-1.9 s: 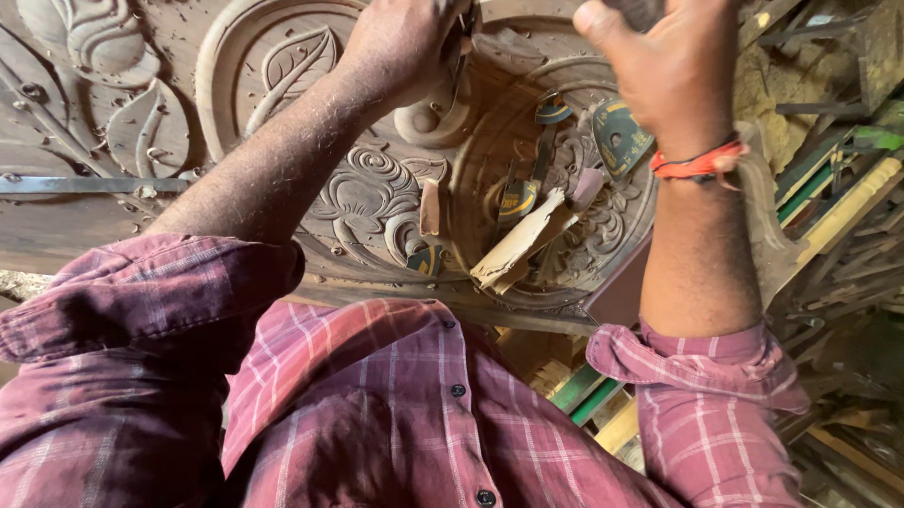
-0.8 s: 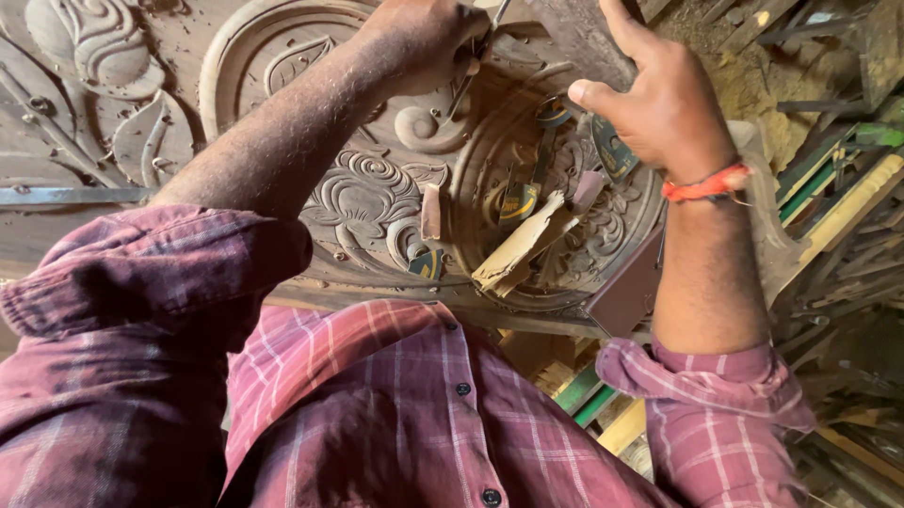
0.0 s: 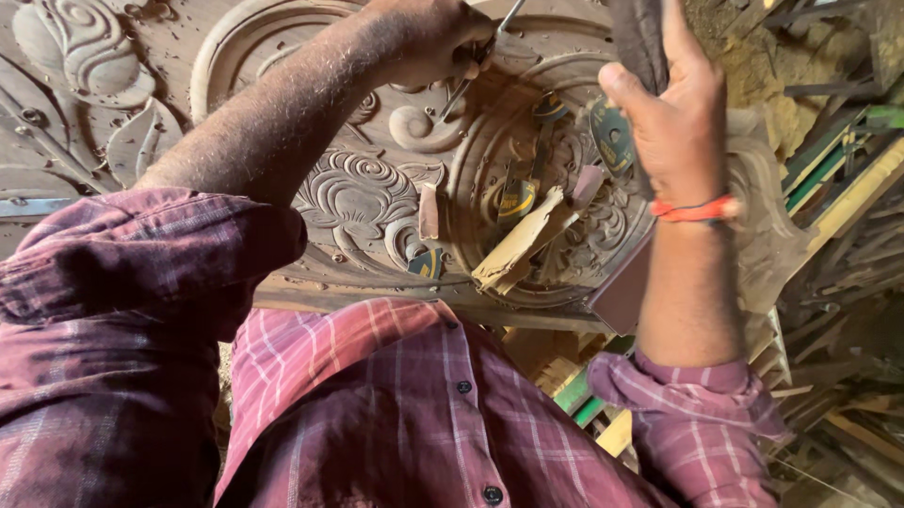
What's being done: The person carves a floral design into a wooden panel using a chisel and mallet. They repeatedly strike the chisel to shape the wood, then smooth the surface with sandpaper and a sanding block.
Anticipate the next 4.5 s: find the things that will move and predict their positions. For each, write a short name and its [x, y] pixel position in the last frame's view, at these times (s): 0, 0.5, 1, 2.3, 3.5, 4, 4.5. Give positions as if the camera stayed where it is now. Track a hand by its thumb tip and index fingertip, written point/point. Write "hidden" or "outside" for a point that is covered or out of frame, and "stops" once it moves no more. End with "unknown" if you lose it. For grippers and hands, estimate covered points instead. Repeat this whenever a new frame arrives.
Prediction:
thin metal carving chisel: [480, 61] [493, 72] [490, 79] hidden [285, 77] [360, 56] hidden
flat dark wooden mallet: [638, 49] [597, 73] [614, 99] [607, 213] [590, 285] [603, 127] outside
left hand: [476, 75]/[474, 61] [482, 87]/[486, 71] [479, 95]/[485, 78] outside [326, 91]/[334, 83] [368, 61]/[373, 43] [367, 69]/[356, 33]
right hand: [605, 84]/outside [579, 130]/[618, 40] [579, 149]/[632, 75] [581, 242]/[600, 212] [566, 298]/[589, 276] [565, 182]/[602, 131] outside

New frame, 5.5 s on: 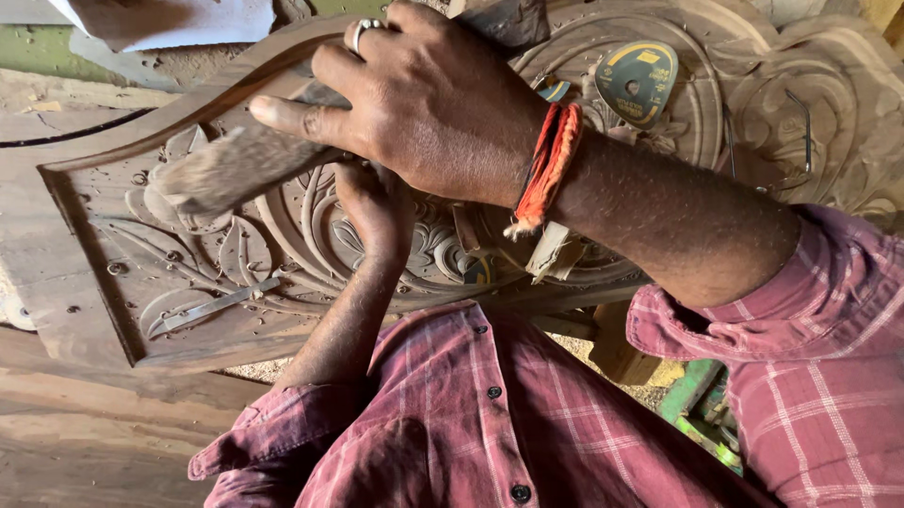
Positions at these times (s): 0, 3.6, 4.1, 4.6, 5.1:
thin metal carving chisel: hidden [387, 117] [413, 136] [417, 105] [438, 98]
flat dark wooden mallet: [318, 124] [382, 24] [440, 42] [490, 57] [535, 70]
left hand: [385, 161]/[372, 155] [404, 117]/[398, 118] [412, 111]/[414, 128] [431, 105]/[424, 115] [447, 113]/[437, 106]
right hand: [346, 130]/[274, 104] [470, 62]/[411, 10] unknown

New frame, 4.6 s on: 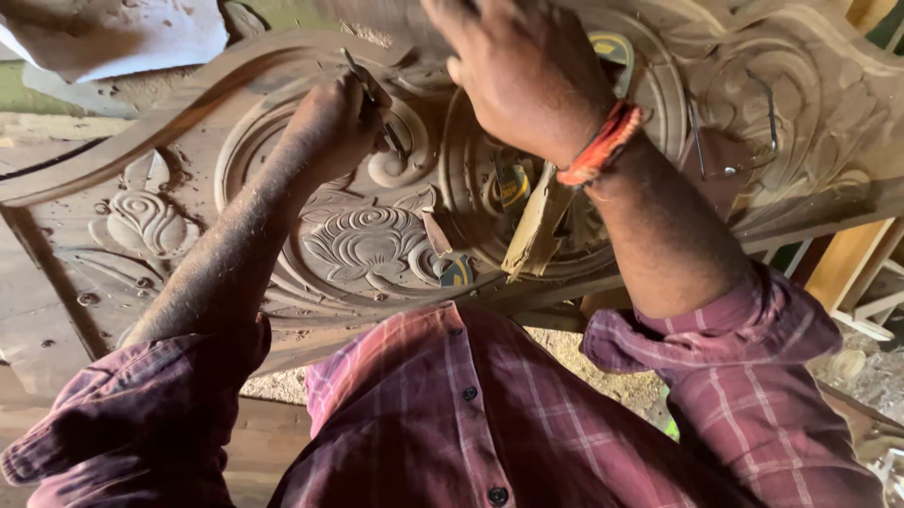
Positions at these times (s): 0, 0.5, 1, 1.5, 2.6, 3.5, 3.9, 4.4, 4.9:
thin metal carving chisel: [373, 102] [395, 94] [384, 106] [404, 110] [399, 115] [401, 108] [405, 106] [405, 102] [399, 93]
flat dark wooden mallet: [431, 40] [478, 51] [552, 166] [564, 236] [482, 135] [471, 112] [491, 106] [481, 100] [502, 81]
left hand: [386, 100]/[382, 111] [405, 107]/[395, 103] [382, 115]/[391, 95] [397, 110]/[420, 100] [397, 113]/[411, 97] [394, 96]/[415, 87] [390, 90]/[416, 79] [392, 96]/[414, 81] [391, 93]/[426, 56]

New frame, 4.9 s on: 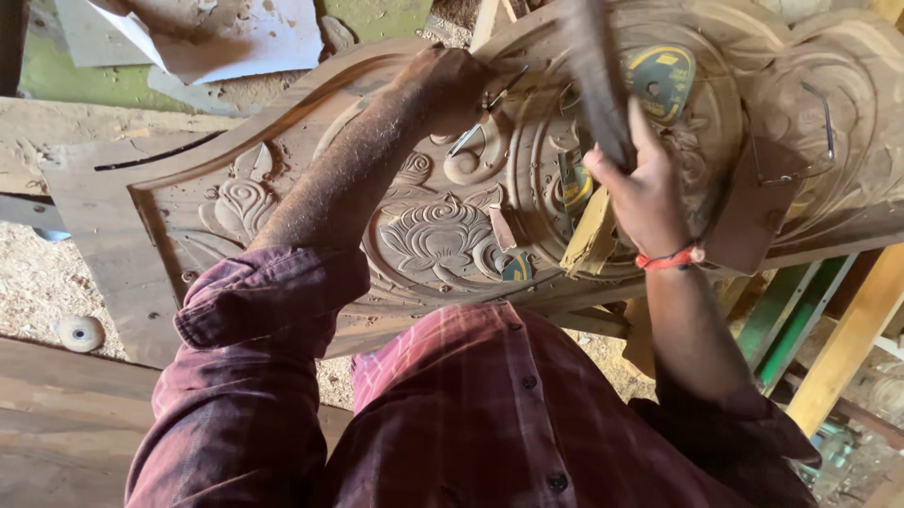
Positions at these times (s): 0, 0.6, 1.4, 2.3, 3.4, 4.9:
thin metal carving chisel: [489, 109] [486, 108] [482, 99] [470, 96] [455, 101] [423, 122]
flat dark wooden mallet: [605, 99] [580, 94] [618, 60] [578, 61] [555, 26] [462, 66]
left hand: [481, 109]/[518, 72] [477, 105]/[515, 69] [475, 104]/[478, 93] [462, 96]/[462, 84] [440, 104]/[439, 100] [421, 123]/[414, 128]
right hand: [585, 158]/[625, 97] [575, 151]/[603, 77] [595, 113]/[630, 27] [591, 122]/[595, 20] [549, 84]/outside [513, 96]/[450, 11]

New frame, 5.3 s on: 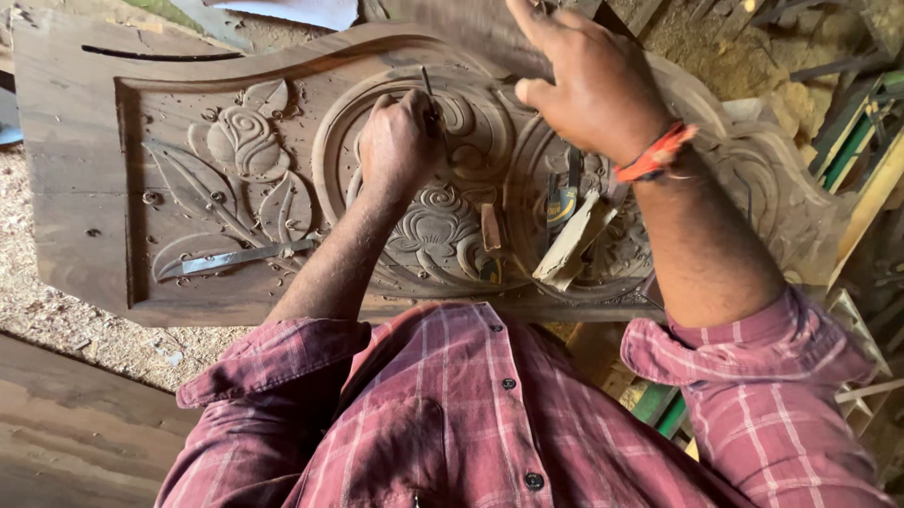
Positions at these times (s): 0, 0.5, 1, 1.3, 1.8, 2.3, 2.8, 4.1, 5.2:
thin metal carving chisel: [435, 116] [426, 129] [420, 124] [412, 133] [429, 205] [524, 116] [548, 130] [551, 127] [553, 135]
flat dark wooden mallet: [516, 35] [478, 70] [448, 32] [437, 60] [524, 121] [632, 232] [643, 220] [616, 186] [630, 206]
left hand: [430, 111]/[427, 120] [428, 133]/[420, 124] [424, 135]/[416, 129] [425, 149]/[408, 141] [441, 202]/[433, 186] [526, 116]/[522, 110] [529, 131]/[551, 121] [520, 133]/[537, 124] [518, 139]/[538, 131]
right hand: [522, 100]/outside [522, 115]/[479, 37] [499, 87]/[457, 6] [509, 99]/[456, 43] [572, 176]/[567, 94] [616, 261]/[617, 251] [619, 254]/[621, 252] [582, 213]/[638, 187] [596, 226]/[652, 197]

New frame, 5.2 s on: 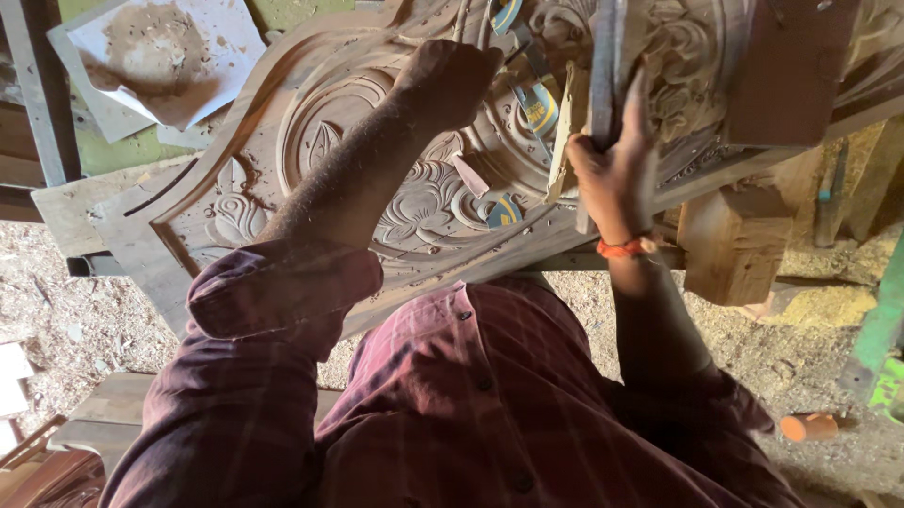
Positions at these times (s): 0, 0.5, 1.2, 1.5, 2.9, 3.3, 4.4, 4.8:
thin metal carving chisel: [503, 62] [502, 72] [506, 79] [507, 80] [510, 101] [529, 114] [500, 144] [503, 146]
flat dark wooden mallet: [607, 92] [570, 103] [585, 120] [586, 122] [593, 141] [565, 162] [624, 150] [617, 165]
left hand: [470, 95]/[484, 70] [478, 89]/[488, 69] [474, 98]/[492, 73] [476, 94]/[491, 77] [471, 107]/[489, 103] [531, 125]/[535, 121] [543, 137]/[535, 126] [542, 143]/[534, 130]
right hand: [580, 141]/[630, 62] [567, 167]/[609, 81] [563, 171]/[619, 95] [561, 178]/[612, 103] [554, 183]/[614, 139] [540, 223]/[595, 159] [554, 212]/[606, 172] [550, 219]/[617, 179]

